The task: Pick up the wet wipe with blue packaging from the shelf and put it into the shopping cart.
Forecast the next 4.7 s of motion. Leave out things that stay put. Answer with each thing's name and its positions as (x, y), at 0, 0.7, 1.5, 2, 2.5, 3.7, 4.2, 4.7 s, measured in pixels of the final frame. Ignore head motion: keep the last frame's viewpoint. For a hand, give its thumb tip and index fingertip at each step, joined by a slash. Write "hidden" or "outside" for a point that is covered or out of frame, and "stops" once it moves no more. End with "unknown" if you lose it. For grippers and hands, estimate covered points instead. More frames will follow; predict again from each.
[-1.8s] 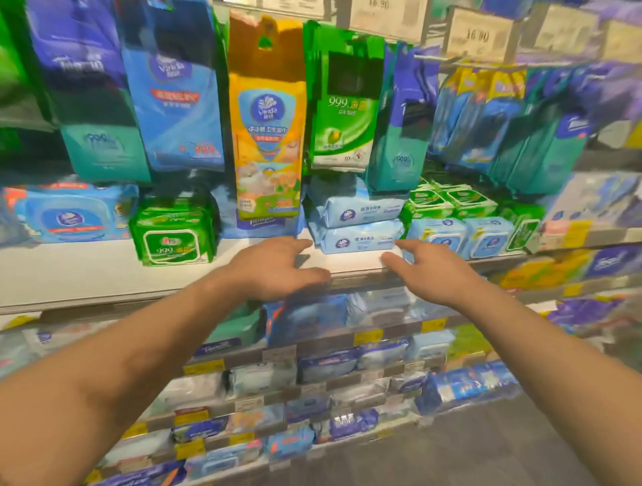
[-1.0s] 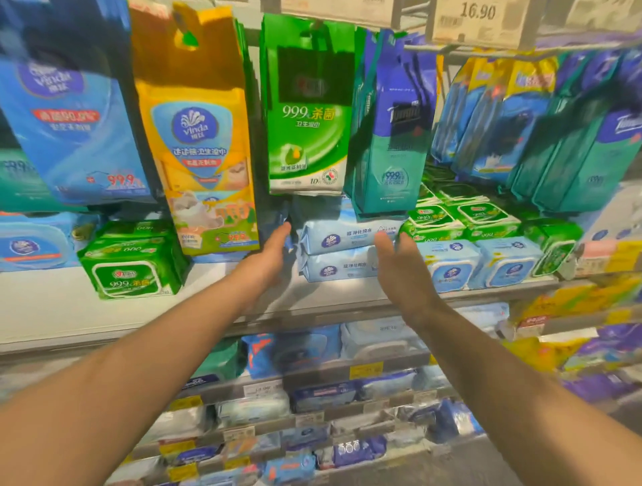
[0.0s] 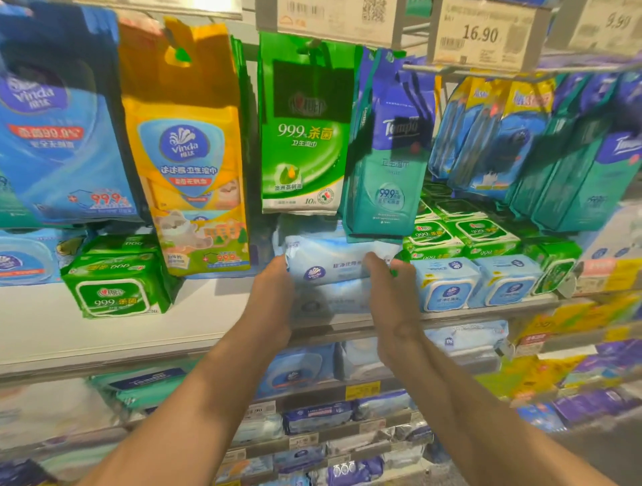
large light-blue Vinda wet wipe packs: (336, 276) (331, 275) (297, 352) outside hidden outside outside outside
left hand: (298, 267)/(316, 270) (280, 233)/(314, 244) (200, 347)/(240, 324) unknown
right hand: (365, 251)/(372, 260) (373, 232)/(345, 233) (346, 303)/(311, 306) outside unknown

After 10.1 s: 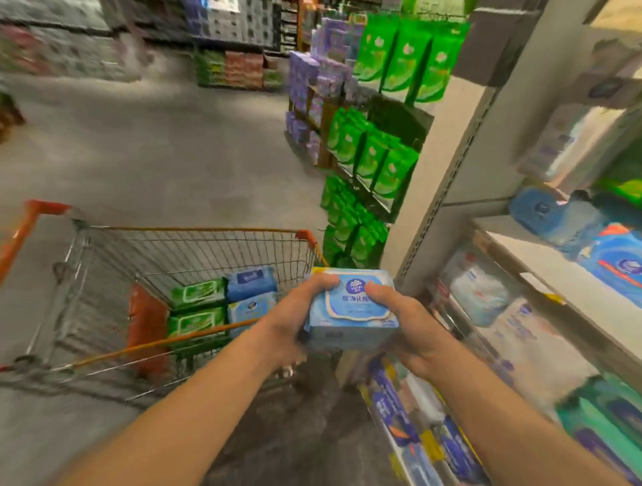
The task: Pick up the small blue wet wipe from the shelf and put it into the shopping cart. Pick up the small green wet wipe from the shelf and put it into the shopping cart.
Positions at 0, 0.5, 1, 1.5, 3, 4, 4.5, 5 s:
small light-blue wet wipe packs: (351, 306) (281, 261) (288, 259) (295, 275) (290, 288) stops
left hand: (343, 284)/(363, 300) (274, 238)/(281, 253) (283, 241)/(285, 250) (289, 264)/(291, 267) (278, 250)/(266, 250) (344, 214)/(341, 186) (529, 286)/(533, 251) outside
right hand: (359, 291)/(345, 296) (281, 243)/(285, 257) (281, 249)/(284, 248) (286, 264)/(296, 270) (294, 252)/(299, 254) (383, 215)/(395, 201) (619, 324)/outside outside

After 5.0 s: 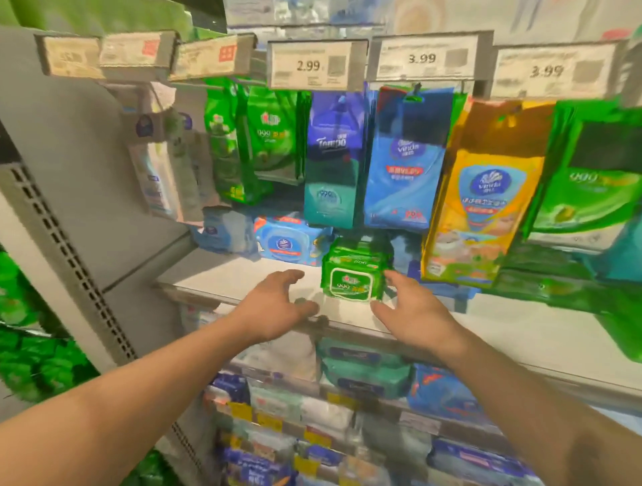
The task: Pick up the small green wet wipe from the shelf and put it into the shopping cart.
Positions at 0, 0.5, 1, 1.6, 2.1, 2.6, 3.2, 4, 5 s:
small green wet wipe packs: (356, 269) (357, 271) (365, 274) (357, 274) (295, 293) (132, 369) outside outside outside
left hand: (315, 305)/(301, 273) (347, 259)/(333, 247) (340, 244)/(350, 255) (357, 286)/(344, 264) (292, 319)/(267, 290) (117, 403)/(73, 385) outside outside outside
right hand: (372, 300)/(386, 268) (361, 296)/(373, 275) (353, 284)/(382, 258) (350, 281)/(364, 257) (289, 308)/(299, 271) (128, 390)/(125, 357) outside outside outside

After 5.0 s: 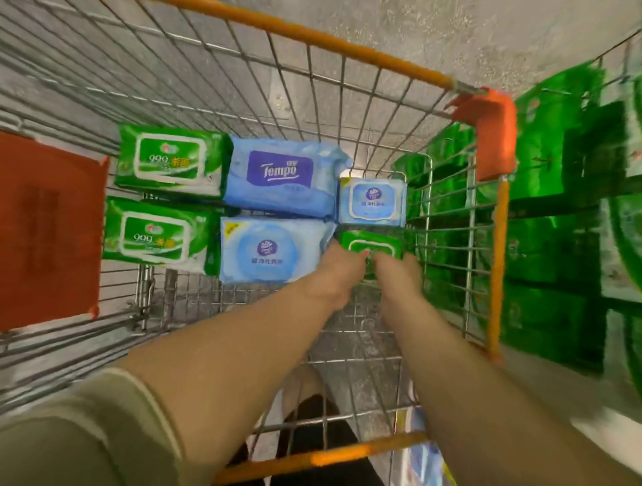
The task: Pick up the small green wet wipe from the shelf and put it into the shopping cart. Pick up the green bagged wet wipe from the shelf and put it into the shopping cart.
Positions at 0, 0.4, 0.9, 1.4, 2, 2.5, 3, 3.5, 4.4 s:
small green wet wipe packs: (371, 248) (368, 245) (362, 260) stops
left hand: (366, 253)/(352, 248) (355, 250)/(346, 246) (358, 220)/(328, 209) unknown
right hand: (367, 258)/(377, 254) (363, 256)/(374, 250) (397, 238)/(410, 219) (481, 151)/outside unknown

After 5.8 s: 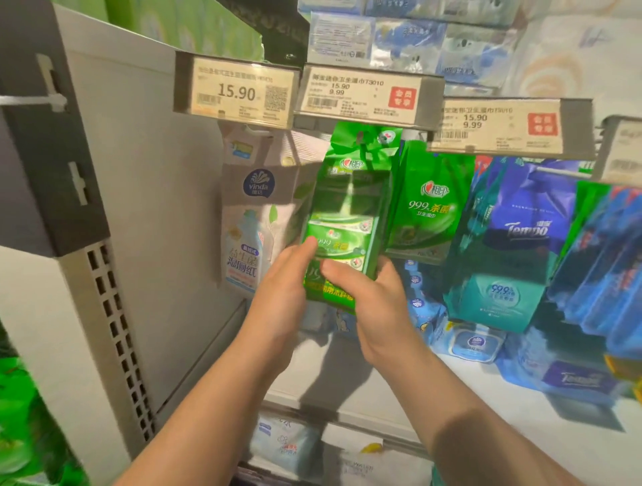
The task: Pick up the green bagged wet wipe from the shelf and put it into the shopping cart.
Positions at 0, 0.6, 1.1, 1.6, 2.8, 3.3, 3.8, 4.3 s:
tall green bags of mini wet wipes: (348, 215) (351, 257) (465, 335) hidden hidden hidden hidden outside
left hand: (315, 243)/(331, 247) (339, 293)/(339, 252) (481, 444)/(402, 316) unknown
right hand: (319, 272)/(332, 248) (315, 338)/(327, 280) outside/(422, 394) unknown

